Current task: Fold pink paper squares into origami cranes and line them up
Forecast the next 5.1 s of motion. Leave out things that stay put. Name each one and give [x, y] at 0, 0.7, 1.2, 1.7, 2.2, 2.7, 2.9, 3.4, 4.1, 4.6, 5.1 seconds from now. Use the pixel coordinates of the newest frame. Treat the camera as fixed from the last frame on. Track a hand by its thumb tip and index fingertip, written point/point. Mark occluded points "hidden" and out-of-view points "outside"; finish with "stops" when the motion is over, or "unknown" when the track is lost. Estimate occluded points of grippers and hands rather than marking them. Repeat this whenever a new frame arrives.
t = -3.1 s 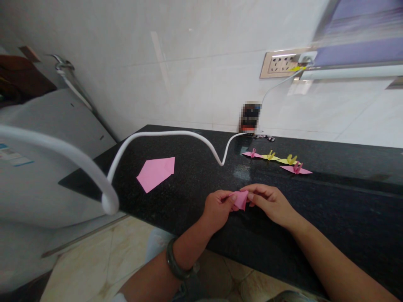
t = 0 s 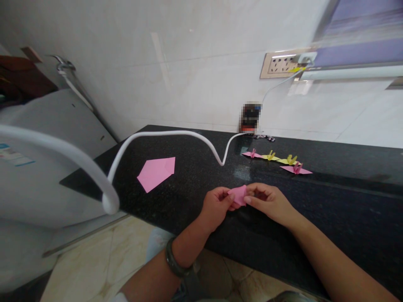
left hand: [236, 195]/[237, 197] [232, 190]/[233, 194] [240, 197]/[242, 196] [238, 194]/[239, 191] [238, 197]/[236, 190] [237, 196]/[236, 191] [236, 195]/[236, 191] [242, 201]/[239, 193] [234, 192]/[235, 197] [237, 197]/[229, 184] [241, 203]/[244, 199]
right hand: [246, 199]/[243, 196] [248, 197]/[241, 197] [243, 194]/[239, 194] [243, 195]/[239, 191] [244, 195]/[240, 198] [245, 198]/[239, 201] [245, 197]/[238, 200] [245, 196]/[241, 201] [248, 192]/[244, 195] [251, 187]/[249, 190] [248, 187]/[246, 192]

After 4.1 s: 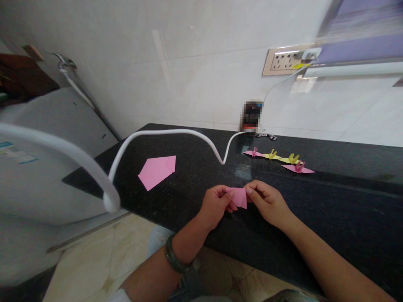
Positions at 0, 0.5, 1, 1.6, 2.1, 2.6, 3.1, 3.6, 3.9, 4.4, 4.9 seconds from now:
partly folded pink origami paper: [239, 197] [241, 189] [241, 193] [237, 188] stops
left hand: [235, 191]/[236, 195] [238, 195]/[230, 182] [242, 202]/[245, 198] [236, 190]/[241, 191] [238, 193]/[241, 190] [238, 193]/[241, 190] [238, 194]/[241, 191] [238, 194]/[241, 191] [238, 195]/[241, 191] [238, 194]/[241, 192] [233, 189]/[233, 185]
right hand: [249, 190]/[245, 194] [252, 186]/[250, 189] [250, 186]/[247, 191] [244, 195]/[239, 186] [249, 191]/[245, 182] [248, 188]/[246, 185] [249, 189]/[246, 188] [250, 189]/[246, 189] [249, 189]/[245, 189] [249, 189]/[245, 189] [245, 191]/[241, 181]

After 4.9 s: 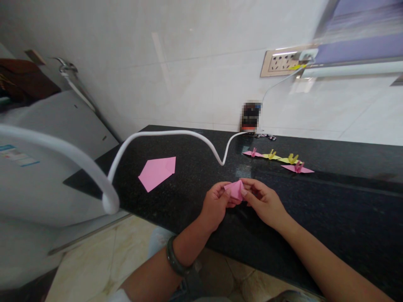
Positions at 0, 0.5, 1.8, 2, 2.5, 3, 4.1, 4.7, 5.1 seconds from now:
left hand: [232, 189]/[232, 186] [239, 196]/[237, 194] [236, 194]/[239, 196] [236, 196]/[239, 197] [237, 197]/[239, 197] [237, 196]/[239, 196] [237, 196]/[239, 197] stops
right hand: [244, 192]/[240, 181] [245, 193]/[238, 189] [242, 193]/[242, 193] stops

